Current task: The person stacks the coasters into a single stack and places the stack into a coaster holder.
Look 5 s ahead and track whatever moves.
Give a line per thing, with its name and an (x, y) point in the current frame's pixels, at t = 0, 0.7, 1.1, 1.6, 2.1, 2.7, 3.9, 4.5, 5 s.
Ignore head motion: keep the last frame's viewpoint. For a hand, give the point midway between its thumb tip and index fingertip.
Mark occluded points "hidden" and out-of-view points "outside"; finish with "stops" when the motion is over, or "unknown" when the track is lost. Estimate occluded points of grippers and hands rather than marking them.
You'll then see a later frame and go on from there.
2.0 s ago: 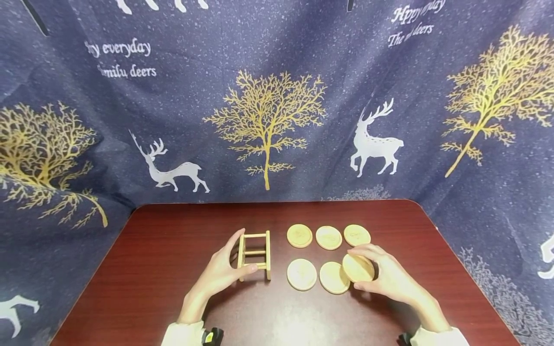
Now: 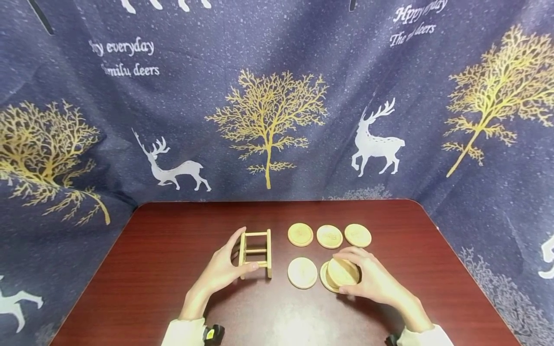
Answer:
round wooden coaster: (344, 272) (342, 272) (340, 273) (339, 273) (337, 274) (337, 274) (332, 273) stops
right hand: (335, 274) (334, 275) (331, 275) (330, 276) (329, 278) (328, 278) (326, 276) (320, 272) (315, 270)

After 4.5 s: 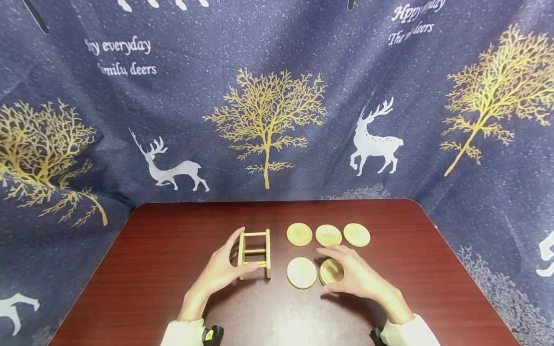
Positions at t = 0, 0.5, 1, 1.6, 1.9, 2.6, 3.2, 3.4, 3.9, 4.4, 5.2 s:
right hand: (320, 272) (314, 270) (307, 268) (299, 267) (299, 269) (298, 271) stops

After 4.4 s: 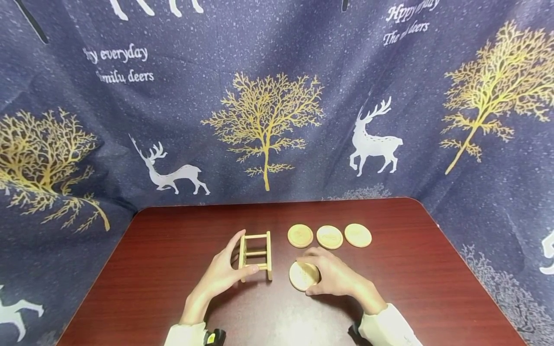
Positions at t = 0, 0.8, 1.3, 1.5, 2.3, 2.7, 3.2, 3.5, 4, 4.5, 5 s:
round wooden coaster: (305, 275) (305, 272) (305, 268) (308, 268) (310, 266) (313, 265) (321, 266) (323, 266) (328, 266) (334, 265) (340, 267)
right hand: (301, 279) (301, 275) (302, 271) (304, 270) (306, 269) (308, 268) (317, 267) (320, 268) (323, 267) (330, 266) (335, 269)

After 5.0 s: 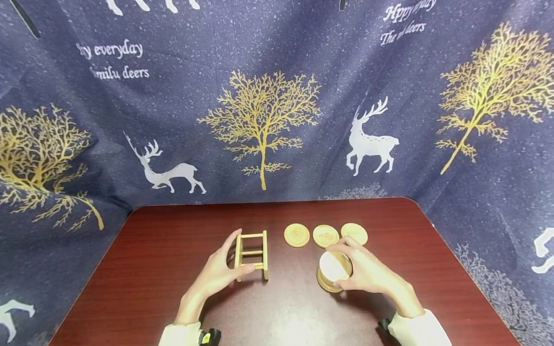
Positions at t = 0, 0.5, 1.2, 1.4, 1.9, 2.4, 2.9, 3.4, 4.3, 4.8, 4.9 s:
right hand: (331, 269) (331, 273) (329, 275) (329, 277) (329, 277) (329, 277) (328, 276) (329, 268) (343, 237) stops

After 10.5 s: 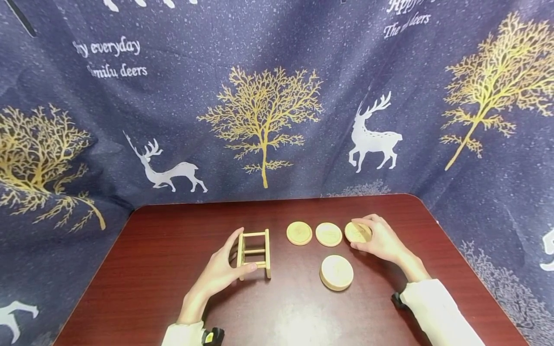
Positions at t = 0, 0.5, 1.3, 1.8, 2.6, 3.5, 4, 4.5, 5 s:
round wooden coaster: (358, 233) (358, 233) (356, 235) (356, 238) (356, 242) (354, 249) (352, 253) (350, 255) (349, 258)
right hand: (351, 234) (351, 235) (350, 237) (349, 238) (348, 243) (347, 251) (345, 255) (344, 257) (342, 260)

